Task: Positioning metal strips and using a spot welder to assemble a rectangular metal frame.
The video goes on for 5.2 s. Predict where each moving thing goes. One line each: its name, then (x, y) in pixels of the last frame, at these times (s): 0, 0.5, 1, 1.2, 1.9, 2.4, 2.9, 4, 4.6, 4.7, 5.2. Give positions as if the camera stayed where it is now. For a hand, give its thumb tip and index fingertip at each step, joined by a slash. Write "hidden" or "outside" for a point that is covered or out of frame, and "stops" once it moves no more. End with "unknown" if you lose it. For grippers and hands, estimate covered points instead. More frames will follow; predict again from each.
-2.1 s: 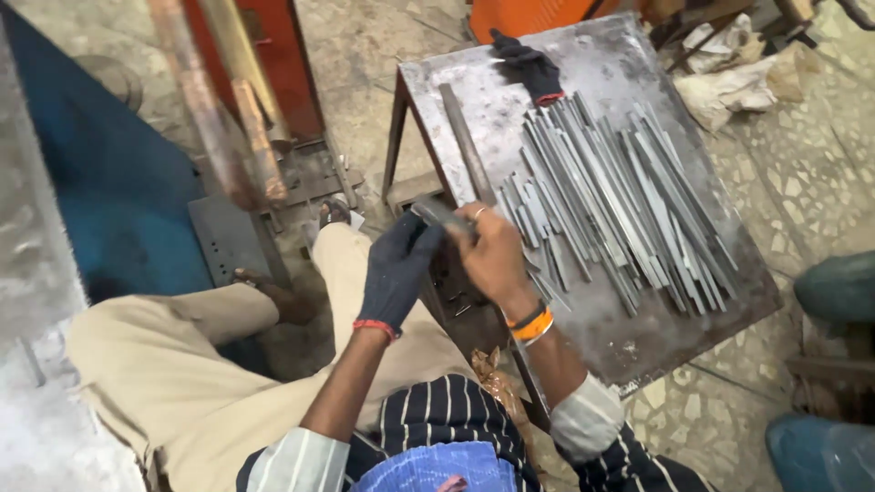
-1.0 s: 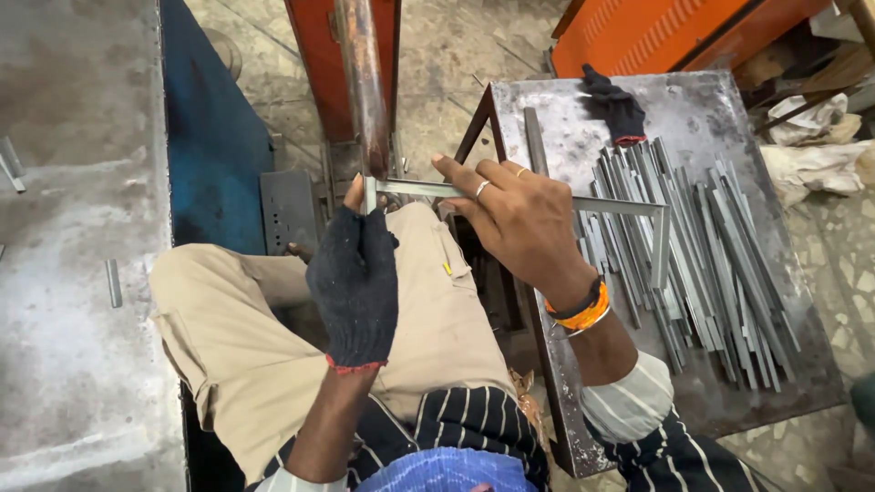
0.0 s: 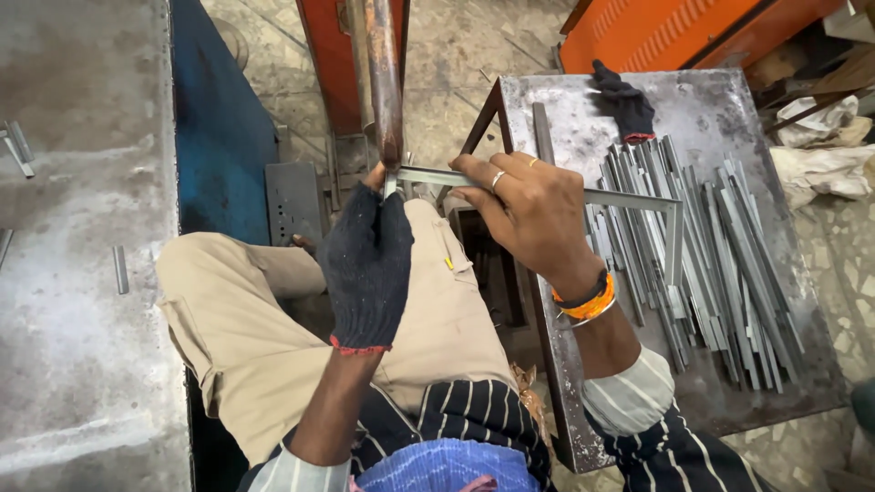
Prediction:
rectangular metal frame: (536, 190) (538, 189) (538, 178) (539, 176) (591, 192) (533, 250) (511, 241) (475, 277) (353, 317) (357, 317) (341, 311)
long metal strip: hidden hidden hidden hidden hidden hidden hidden (569, 254) (452, 269) (438, 287) (428, 285)
left hand: (392, 206)/(378, 164) (393, 204)/(382, 168) (404, 198)/(388, 158) (396, 217)/(387, 180) (506, 251)/(522, 266) (518, 234)/(534, 245) (492, 218)/(506, 219) (487, 215)/(465, 160) (344, 257)/(307, 198) (346, 255)/(311, 197) (330, 242)/(297, 182)
right hand: (458, 189)/(458, 160) (458, 190)/(460, 167) (457, 180)/(459, 153) (459, 180)/(462, 154) (603, 162)/(577, 176) (593, 239)/(565, 240) (622, 229)/(630, 231) (566, 217)/(569, 186) (441, 247)/(443, 183) (421, 255)/(421, 187) (407, 247)/(406, 185)

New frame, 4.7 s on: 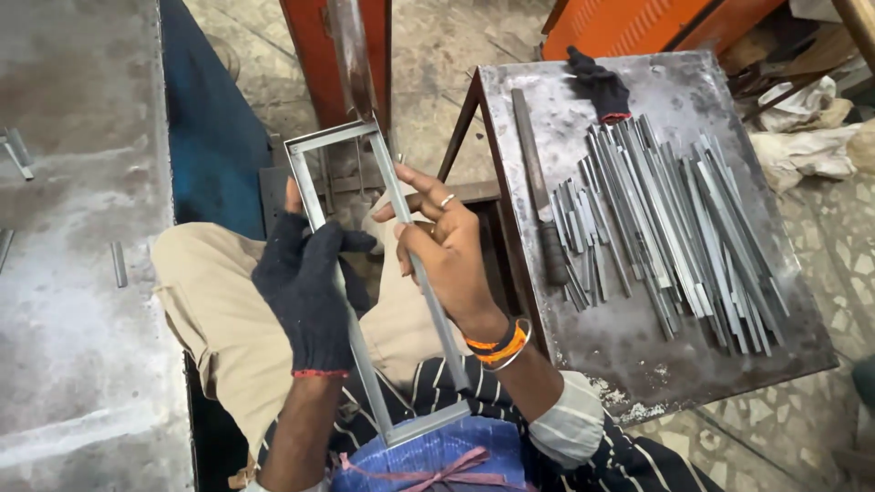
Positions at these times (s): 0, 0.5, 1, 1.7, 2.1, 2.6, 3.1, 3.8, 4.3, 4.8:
rectangular metal frame: (342, 290) (321, 285) (325, 294) (325, 295) (328, 296) (338, 290) (451, 255) (484, 197) (487, 199) (489, 202)
long metal strip: (418, 260) (409, 259) (414, 270) (415, 281) (417, 279) (421, 275) (492, 195) (498, 130) (502, 133) (506, 136)
left hand: (329, 230)/(295, 178) (313, 217)/(281, 164) (326, 238)/(294, 188) (327, 239)/(290, 189) (329, 240)/(298, 190) (337, 234)/(304, 184) (389, 261)/(359, 222) (385, 168)/(375, 150) stops
right hand: (401, 230)/(398, 166) (388, 222)/(385, 165) (395, 241)/(393, 187) (401, 257)/(398, 202) (404, 257)/(403, 203) (406, 253)/(407, 200) (444, 218)/(439, 156) (426, 148)/(406, 130) (426, 150)/(406, 132) (434, 151)/(405, 133)

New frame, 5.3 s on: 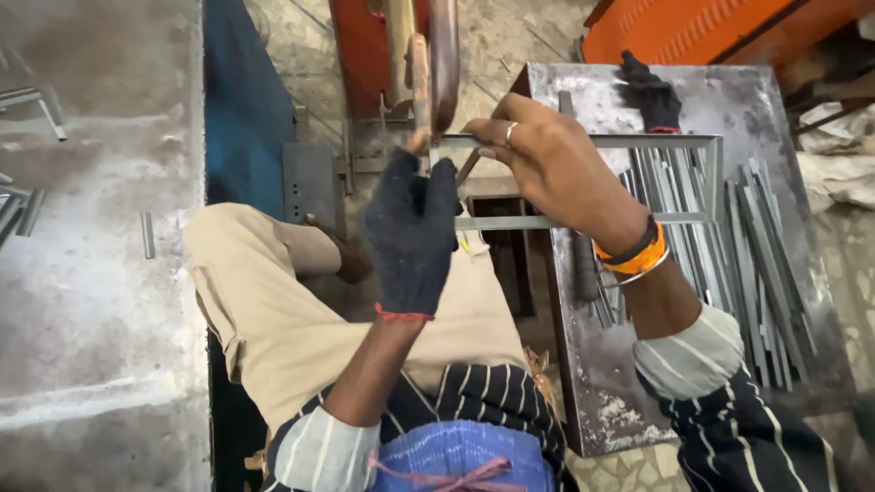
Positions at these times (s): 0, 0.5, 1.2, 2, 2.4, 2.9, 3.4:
rectangular metal frame: (571, 220) (438, 275) (285, 261) (274, 238) (272, 229) (140, 214) (50, 265)
long metal strip: (580, 141) (435, 222) (266, 198) (252, 177) (251, 163) hidden hidden
left hand: (443, 170)/(427, 143) (439, 213)/(447, 208) (264, 153)/(310, 214) (274, 124)/(304, 194) (312, 143)/(327, 181) (152, 220)/(118, 234) (264, 206)/(254, 207)
right hand: (488, 149)/(469, 127) (368, 247)/(344, 217) (446, 189)/(447, 162) (434, 170)/(433, 145) (446, 163)/(444, 137) (418, 253)/(425, 253) (439, 234)/(443, 235)

